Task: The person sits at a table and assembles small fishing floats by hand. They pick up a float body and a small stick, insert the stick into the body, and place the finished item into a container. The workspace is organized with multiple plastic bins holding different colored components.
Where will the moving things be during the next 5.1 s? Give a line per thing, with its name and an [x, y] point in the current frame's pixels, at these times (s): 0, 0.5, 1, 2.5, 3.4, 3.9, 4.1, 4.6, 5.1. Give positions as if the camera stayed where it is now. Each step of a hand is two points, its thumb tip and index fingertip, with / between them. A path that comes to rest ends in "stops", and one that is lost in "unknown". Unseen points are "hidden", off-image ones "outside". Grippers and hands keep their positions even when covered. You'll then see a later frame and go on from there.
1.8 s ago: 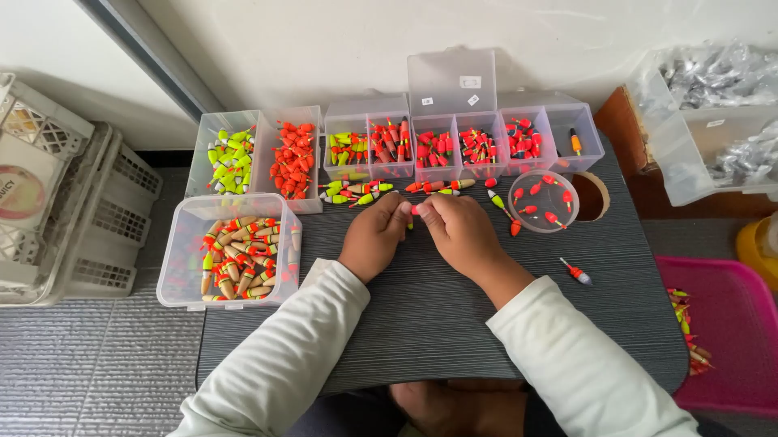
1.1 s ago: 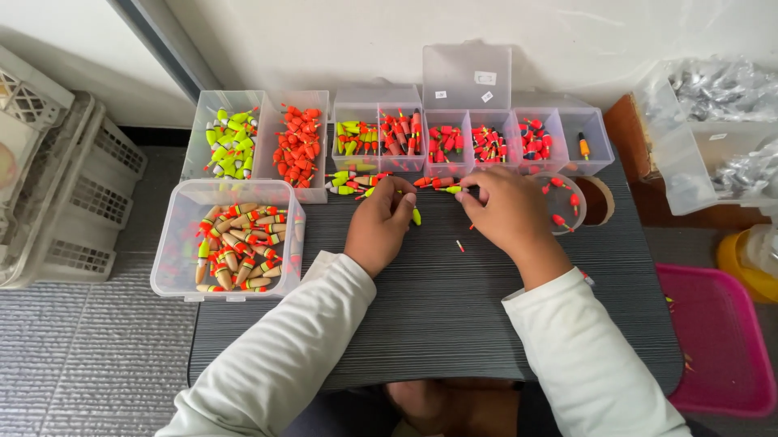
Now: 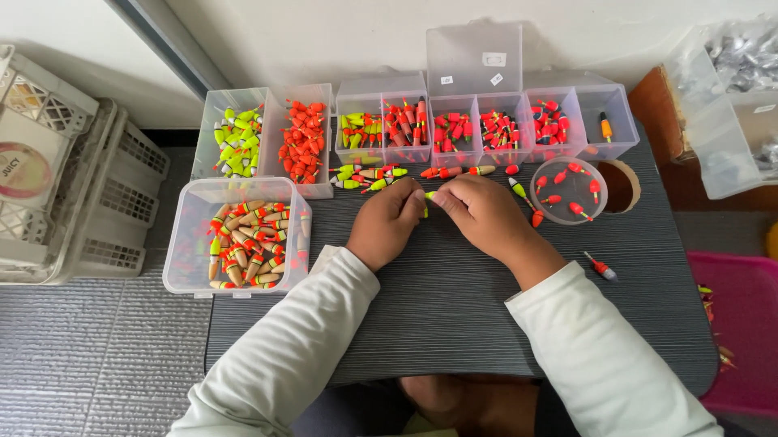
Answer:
yellow float with white end: [377, 186] [377, 186] [377, 186] [377, 186] [377, 186] [377, 186] [377, 186] [393, 190] [409, 194]
left hand: [417, 192]/[426, 205] [412, 188]/[424, 204] [411, 187]/[422, 203] [411, 183]/[421, 204] [415, 186]/[422, 206] [244, 137]/[240, 146] [211, 126]/[180, 140] [371, 214]/[366, 197] [387, 198]/[385, 190]
right hand: [439, 191]/[437, 196] [433, 197]/[437, 182] [436, 197]/[434, 183] [428, 199]/[430, 184] [431, 193]/[437, 205] [462, 172]/[462, 172] [462, 173]/[463, 168] [457, 179]/[457, 171] [429, 205]/[428, 178]

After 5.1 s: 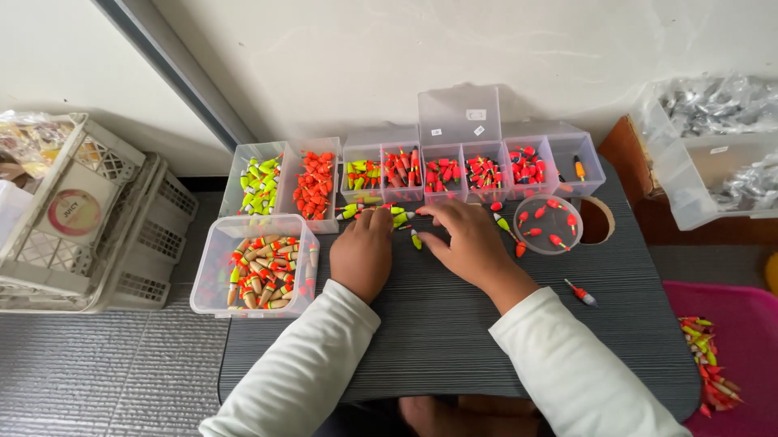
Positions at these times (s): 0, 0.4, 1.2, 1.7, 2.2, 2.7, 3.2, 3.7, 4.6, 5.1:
yellow float with white end: [404, 227] [416, 229] [420, 224] [419, 226] [422, 231] [421, 229] [423, 232] [423, 234] hidden hidden
yellow float with white end: hidden [354, 228] [354, 228] [354, 228] [354, 228] [354, 228] [354, 228] [354, 228] [354, 228] [377, 237]
left hand: [385, 229]/[383, 223] [404, 232]/[402, 233] [401, 234]/[407, 232] [402, 236]/[407, 231] [405, 239]/[411, 234] [408, 236]/[411, 235] [409, 240]/[414, 238] [406, 243]/[412, 238] [297, 223]/[287, 201] [369, 245]/[371, 236]
right hand: [421, 234]/[418, 211] [421, 228]/[424, 225] [417, 230]/[423, 214] [421, 225]/[424, 218] [427, 221]/[435, 242] [424, 223]/[431, 232] [427, 222]/[431, 233] [427, 222]/[436, 242] [429, 214]/[436, 237] [421, 226]/[424, 231]

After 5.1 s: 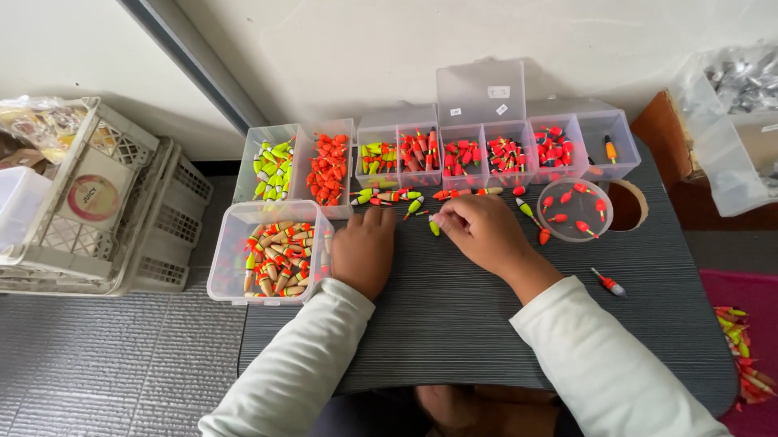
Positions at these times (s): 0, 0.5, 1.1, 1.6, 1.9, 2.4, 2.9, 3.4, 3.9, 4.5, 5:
yellow float with white end: [391, 224] [416, 234] stops
left hand: [383, 232]/[385, 222] [426, 239]/[417, 224] [415, 228]/[418, 224] [417, 230]/[418, 226] [423, 234]/[415, 221] [421, 235]/[413, 221] [421, 234]/[414, 220] [416, 228]/[419, 218] [416, 229]/[420, 222] [421, 234]/[418, 222] [419, 236]/[415, 221]
right hand: [437, 214]/[440, 218] [426, 227]/[427, 229] [428, 219]/[430, 232] [428, 219]/[431, 233] [429, 219]/[432, 234] [430, 219]/[431, 234] [430, 218]/[429, 231] [430, 220]/[429, 231] [430, 217]/[430, 231] stops

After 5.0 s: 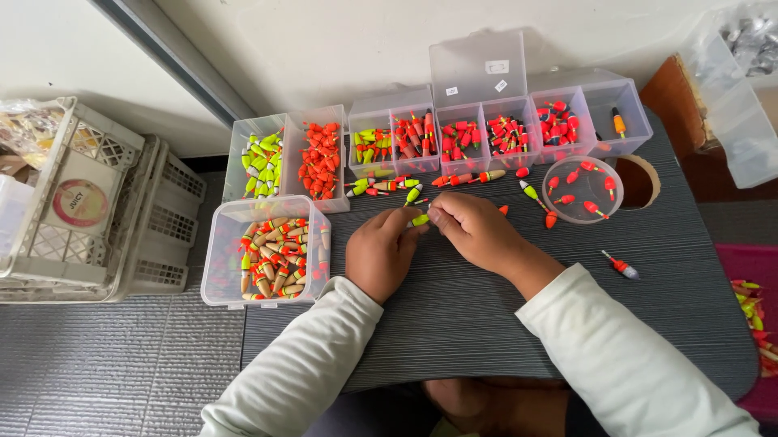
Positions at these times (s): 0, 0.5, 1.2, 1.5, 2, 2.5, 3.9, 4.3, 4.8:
yellow float with white end: [419, 221] [425, 217] [241, 157] hidden hidden hidden hidden hidden hidden
tan wooden float with red tip: [491, 176] [491, 176] [464, 192] [453, 199] [435, 210] [433, 204] [438, 208] stops
left hand: [422, 227]/[416, 212] [422, 224]/[419, 212] [265, 164]/[238, 154] [425, 230]/[412, 211] [422, 216]/[426, 216] [414, 209]/[424, 218] [422, 216]/[433, 218] stops
right hand: [434, 209]/[436, 227] [437, 207]/[438, 224] [491, 187]/[494, 184] [483, 197]/[481, 188] [438, 215]/[432, 203] [440, 211]/[438, 192] [438, 217]/[437, 204] stops

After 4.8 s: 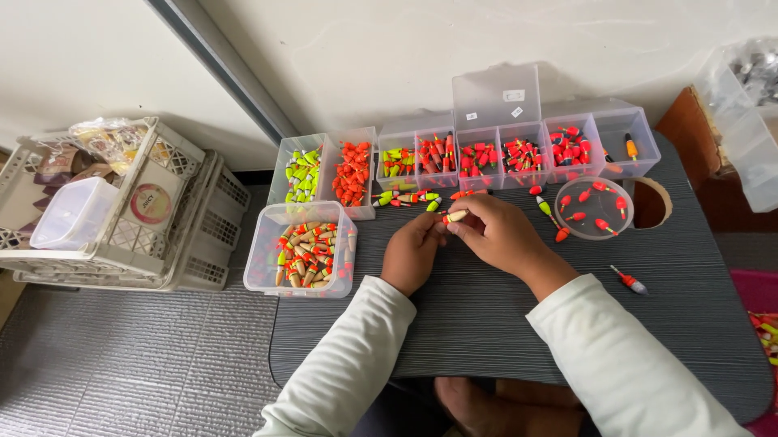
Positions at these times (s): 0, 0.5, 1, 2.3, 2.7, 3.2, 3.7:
yellow float with white end: [543, 206] [543, 206] [543, 206] hidden [445, 215] [451, 221] [451, 222]
left hand: [439, 225]/[449, 225] [442, 226]/[451, 226] [443, 227]/[450, 227] [437, 210]/[450, 208] [436, 216]/[448, 235] stops

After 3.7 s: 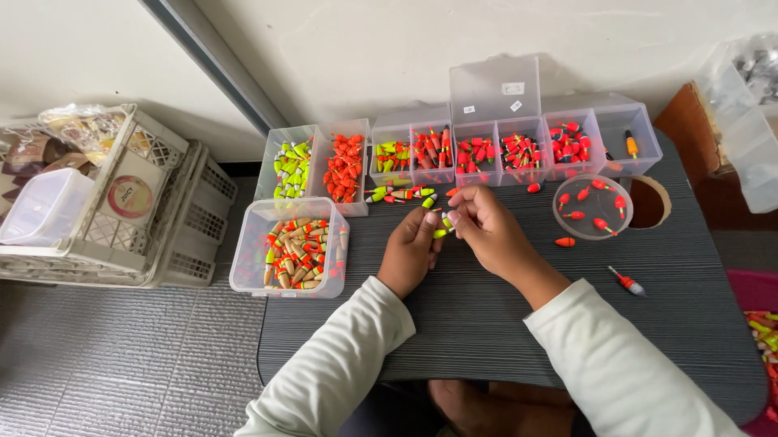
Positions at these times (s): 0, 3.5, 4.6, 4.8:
right hand: [452, 215]/[449, 206] [567, 424]/[504, 403] [510, 399]/[495, 397] [507, 395]/[502, 388]

